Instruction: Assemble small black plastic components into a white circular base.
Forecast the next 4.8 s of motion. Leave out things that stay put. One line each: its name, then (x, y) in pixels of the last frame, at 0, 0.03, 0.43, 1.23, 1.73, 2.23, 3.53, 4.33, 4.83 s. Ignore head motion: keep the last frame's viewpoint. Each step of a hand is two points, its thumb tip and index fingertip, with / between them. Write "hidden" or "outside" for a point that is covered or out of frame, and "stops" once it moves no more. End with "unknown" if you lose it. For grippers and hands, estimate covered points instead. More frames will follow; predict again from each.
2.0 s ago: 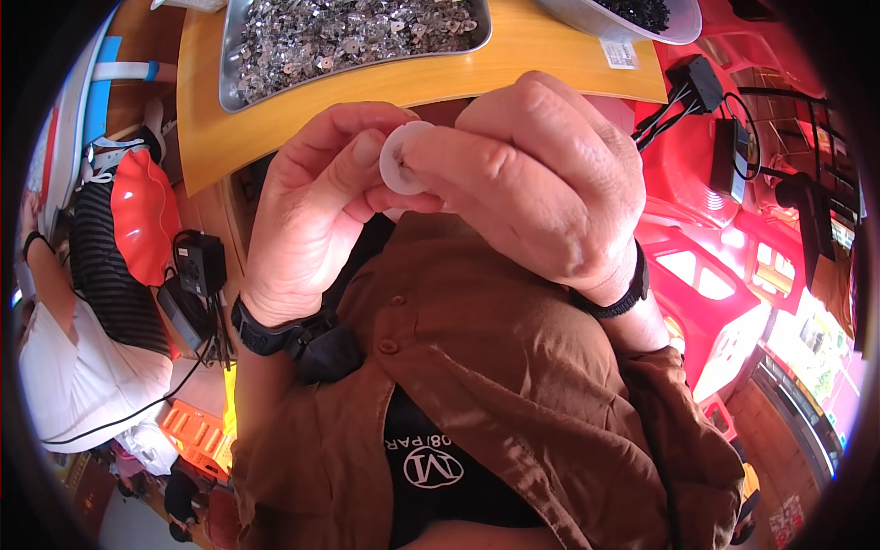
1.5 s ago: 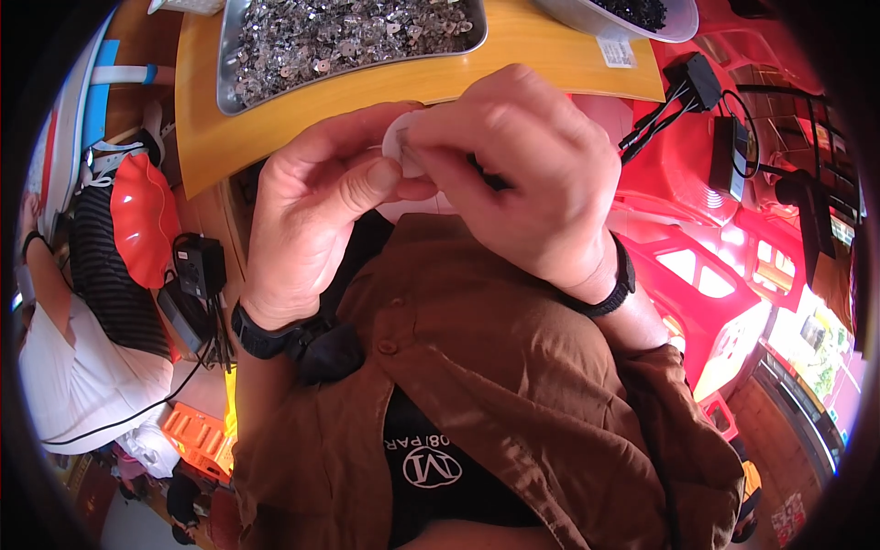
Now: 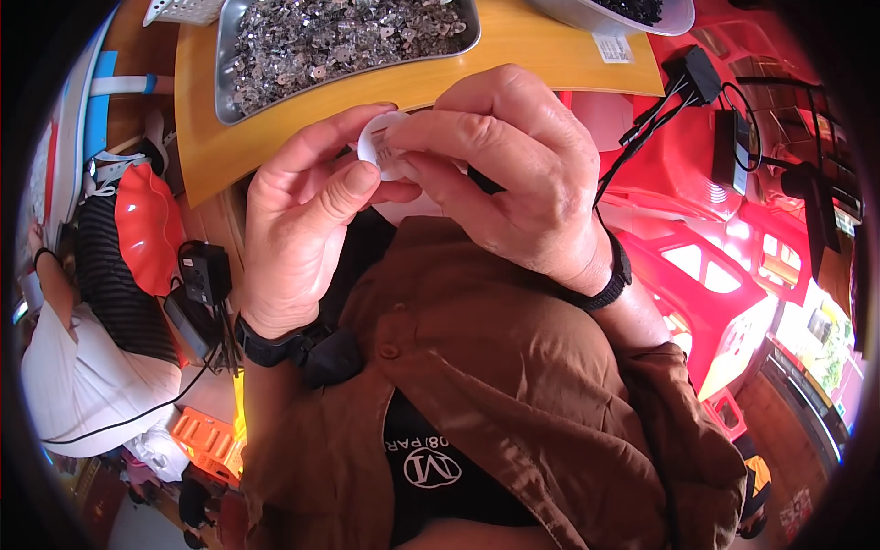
white circular plastic base: (389, 146) (390, 146) (384, 144) (403, 150) (382, 139) (382, 142) (381, 139) (383, 138) (377, 132)
left hand: (362, 162)/(383, 105) (365, 164)/(384, 106) (365, 161)/(377, 109) (380, 172)/(389, 114) (349, 151)/(371, 103) (349, 156)/(369, 104) (340, 159)/(352, 105) (352, 155)/(355, 100) (358, 165)/(344, 108)
right hand: (422, 155)/(407, 129) (421, 155)/(407, 129) (417, 163)/(398, 135) (429, 139)/(425, 103) (428, 140)/(436, 93) (420, 163)/(403, 131) (427, 175)/(402, 145) (429, 166)/(413, 126) (416, 165)/(395, 126)

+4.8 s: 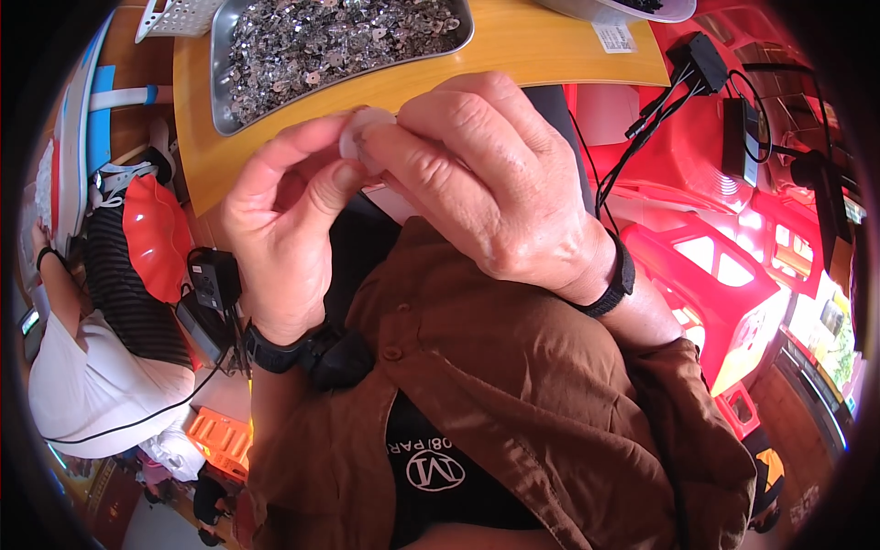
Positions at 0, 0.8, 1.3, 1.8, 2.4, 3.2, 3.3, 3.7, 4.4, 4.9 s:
white circular plastic base: (369, 140) (395, 156) (395, 165) (398, 172) (412, 182) (372, 133) (352, 123) (334, 111) (339, 117) (369, 100)
small black plastic component: hidden hidden hidden hidden hidden hidden hidden hidden outside (540, 21)
left hand: (350, 175)/(333, 118) (360, 167)/(377, 117) (377, 186)/(377, 128) (379, 188)/(382, 138) (390, 196)/(396, 152) (348, 139)/(356, 104) (325, 128)/(336, 97) (303, 113)/(315, 91) (308, 121)/(320, 94) (328, 104)/(352, 66)
right hand: (412, 170)/(383, 134) (419, 141)/(420, 113) (433, 151)/(424, 122) (434, 154)/(430, 127) (428, 169)/(436, 147) (511, 63)/(505, 30) outside outside outside (564, 21)/(539, 3)

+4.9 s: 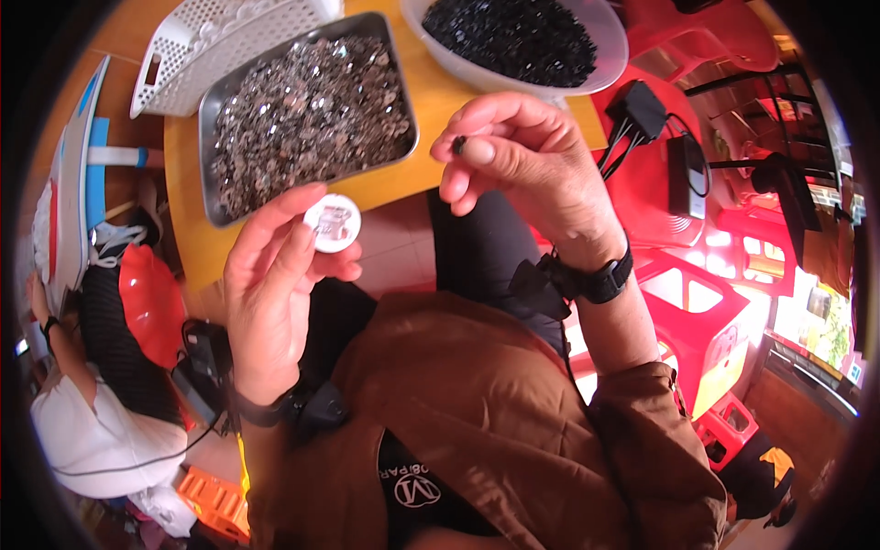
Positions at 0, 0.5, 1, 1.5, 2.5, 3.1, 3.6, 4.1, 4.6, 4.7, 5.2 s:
white circular plastic base: (331, 223) (358, 258) (358, 277) (350, 267) (349, 260) (358, 272) (355, 273) (346, 266) (333, 266) (333, 267) (349, 264)
small black plastic component: (458, 144) (388, 230) (373, 245) (359, 243) (373, 236) (367, 246) (365, 245) (364, 243) (359, 247) (361, 255) (367, 242)
left hand: (300, 231)/(316, 190) (336, 251)/(354, 233) (361, 255)/(365, 242) (351, 255)/(349, 240) (345, 249)/(347, 237) (344, 246)/(363, 236) (352, 253)/(355, 234) (356, 255)/(349, 237) (359, 261)/(340, 245) (362, 264)/(339, 248) (365, 258)/(354, 241)
right hand: (477, 141)/(457, 126) (405, 230)/(399, 221) (392, 245)/(393, 244) (380, 242)/(378, 222) (386, 234)/(379, 233) (384, 248)/(381, 245) (380, 248)/(385, 235) (377, 249)/(379, 233) (377, 248)/(359, 241) (378, 247)/(357, 246) (385, 235)/(374, 235)

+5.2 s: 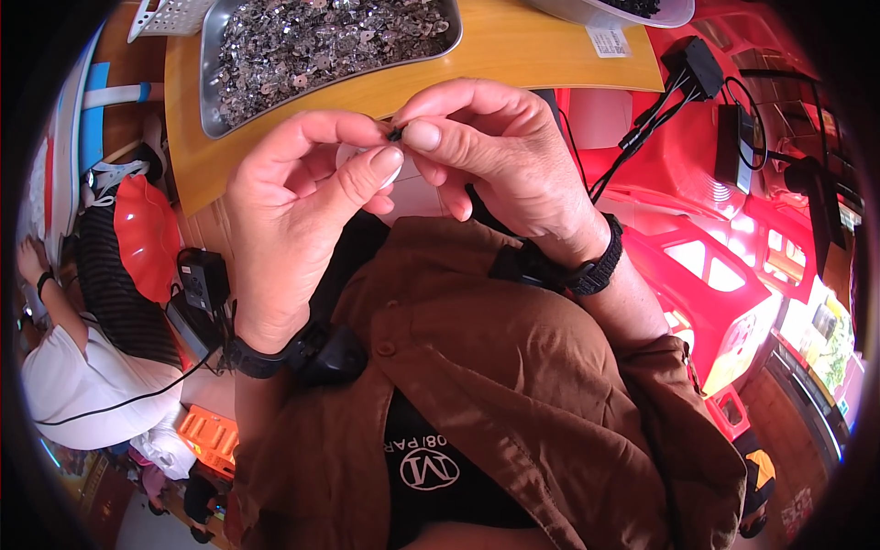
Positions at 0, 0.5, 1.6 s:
left hand: (389, 154)/(377, 135) (384, 152)/(375, 136) (343, 167)/(345, 119)
right hand: (420, 124)/(404, 126) (413, 133)/(403, 134) (413, 144)/(416, 130)

